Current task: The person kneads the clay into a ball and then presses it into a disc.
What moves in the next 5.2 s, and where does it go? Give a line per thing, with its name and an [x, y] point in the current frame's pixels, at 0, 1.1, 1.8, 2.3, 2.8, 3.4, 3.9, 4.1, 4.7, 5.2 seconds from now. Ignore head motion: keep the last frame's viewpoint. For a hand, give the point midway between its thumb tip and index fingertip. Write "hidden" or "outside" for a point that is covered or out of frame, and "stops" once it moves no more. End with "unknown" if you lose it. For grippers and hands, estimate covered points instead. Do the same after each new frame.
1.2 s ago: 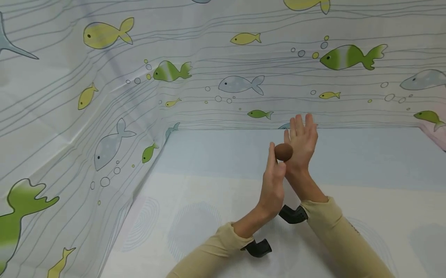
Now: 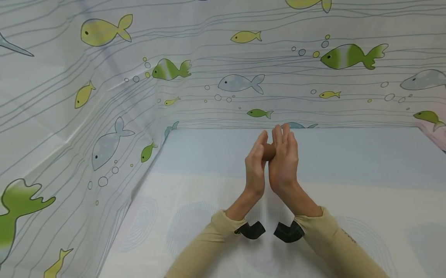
brown clay ball: [269, 152] [274, 153] [256, 149] [273, 147] [280, 150] [289, 153] [271, 152] [267, 151] [259, 147] [274, 149]
left hand: [258, 139] [262, 136] [240, 116] [261, 132] [269, 145] [280, 153] [260, 141] [253, 134] [245, 122] [262, 136]
right hand: [285, 129] [285, 129] [261, 146] [286, 124] [300, 116] [306, 118] [284, 127] [278, 130] [272, 136] [287, 127]

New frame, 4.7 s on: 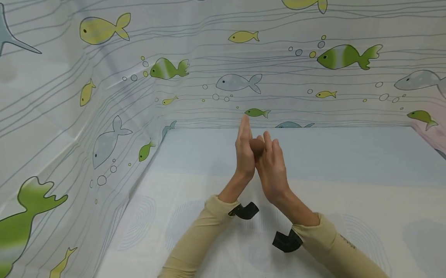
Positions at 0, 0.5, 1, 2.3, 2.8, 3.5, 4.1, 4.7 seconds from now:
brown clay ball: [256, 146] [271, 148] [286, 149] [256, 151] [261, 151] [287, 151] [274, 153] [258, 154]
left hand: [243, 121] [260, 134] [277, 150] [240, 121] [251, 127] [276, 148] [261, 142] [242, 124]
right hand: [269, 135] [284, 125] [304, 115] [267, 144] [273, 138] [307, 117] [295, 122] [273, 142]

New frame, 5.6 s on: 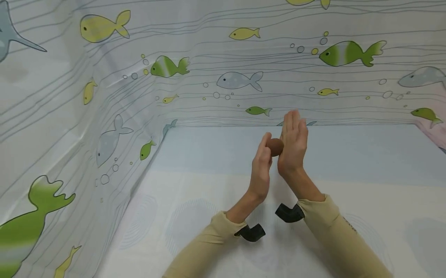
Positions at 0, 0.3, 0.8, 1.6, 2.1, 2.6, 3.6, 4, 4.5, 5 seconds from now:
brown clay ball: [275, 147] [286, 147] [274, 150] [254, 145] [269, 146] [282, 149] [266, 151] [253, 146] [265, 151] [279, 149]
left hand: [264, 140] [276, 144] [258, 136] [232, 111] [257, 126] [271, 142] [252, 127] [235, 113] [254, 129] [269, 142]
right hand: [296, 114] [302, 112] [286, 124] [265, 141] [280, 125] [297, 118] [270, 135] [260, 141] [263, 143] [294, 118]

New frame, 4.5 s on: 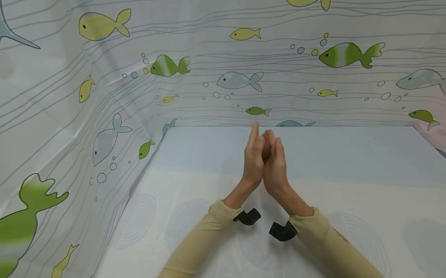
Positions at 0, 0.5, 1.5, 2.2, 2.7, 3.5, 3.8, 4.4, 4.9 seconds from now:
brown clay ball: [266, 151] [280, 149] [263, 151] [256, 144] [276, 150] [276, 152] [263, 152] [258, 145] [271, 152]
left hand: [255, 129] [270, 142] [250, 132] [242, 118] [268, 141] [265, 144] [253, 135] [247, 122] [262, 142]
right hand: [264, 142] [294, 118] [272, 132] [269, 132] [292, 124] [284, 126] [259, 137] [262, 143] [284, 128]

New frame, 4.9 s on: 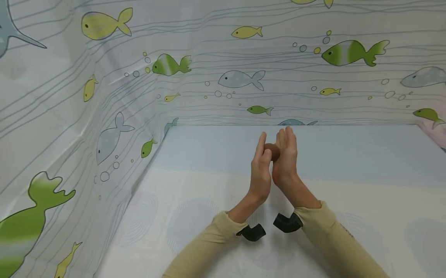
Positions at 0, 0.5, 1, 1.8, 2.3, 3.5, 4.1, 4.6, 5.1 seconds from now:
brown clay ball: [272, 152] [284, 149] [277, 150] [255, 143] [269, 146] [274, 149] [258, 146] [259, 143] [263, 161]
left hand: [263, 141] [274, 152] [264, 142] [235, 114] [256, 129] [261, 136] [246, 118] [258, 121] [262, 143]
right hand: [285, 128] [308, 116] [291, 124] [261, 139] [276, 127] [286, 125] [256, 142] [254, 140] [259, 150]

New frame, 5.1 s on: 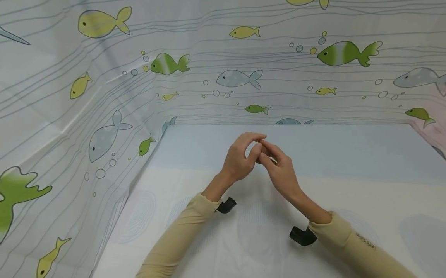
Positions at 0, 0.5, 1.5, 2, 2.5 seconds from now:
brown clay ball: [260, 158] [274, 171] hidden hidden hidden
left hand: [259, 140] [259, 160] [245, 162] [241, 159] [233, 149]
right hand: [256, 147] [265, 166] [250, 163] [246, 164] [245, 163]

